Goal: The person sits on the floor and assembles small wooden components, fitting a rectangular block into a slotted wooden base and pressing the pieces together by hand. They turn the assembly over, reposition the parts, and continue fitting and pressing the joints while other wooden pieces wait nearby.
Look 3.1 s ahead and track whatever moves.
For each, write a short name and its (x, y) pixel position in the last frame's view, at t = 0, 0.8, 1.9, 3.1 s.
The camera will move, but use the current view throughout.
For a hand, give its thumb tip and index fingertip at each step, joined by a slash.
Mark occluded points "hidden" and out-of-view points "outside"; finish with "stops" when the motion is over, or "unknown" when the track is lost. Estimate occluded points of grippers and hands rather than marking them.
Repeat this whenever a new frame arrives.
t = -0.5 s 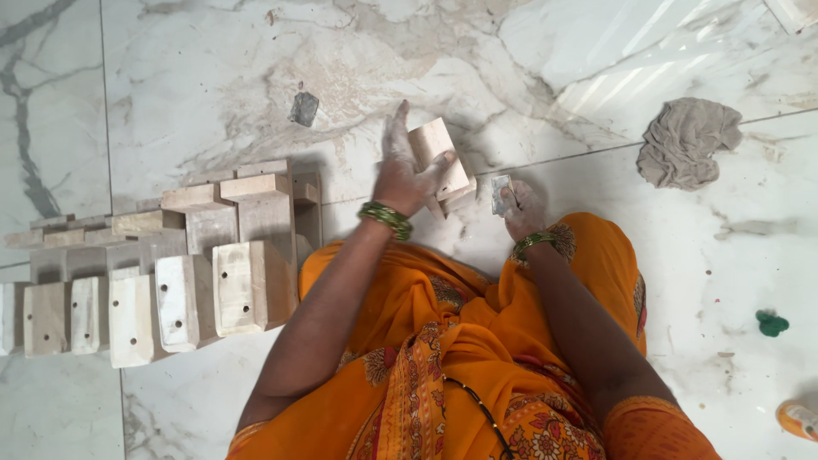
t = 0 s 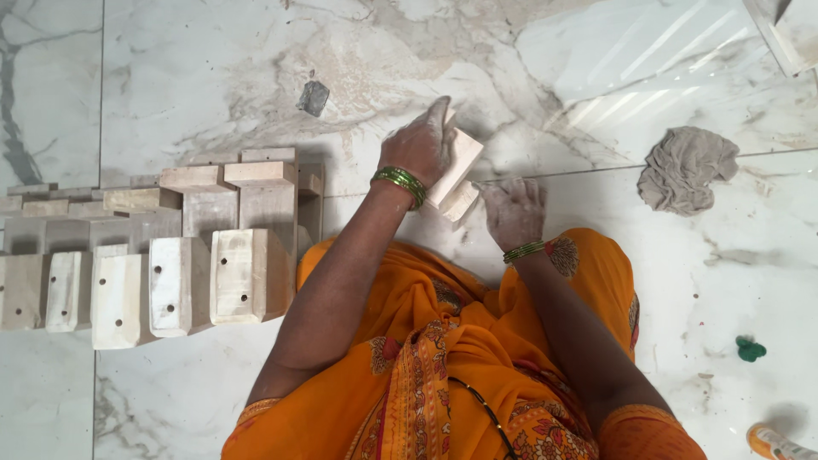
small grey sandpaper piece: (484, 187) hidden (471, 212) (464, 213)
left hand: (452, 129)/(444, 93) (458, 134)/(458, 103) stops
right hand: (486, 192)/(491, 188) (477, 200)/(476, 188) (469, 200)/(469, 202) (465, 204)/(467, 204)

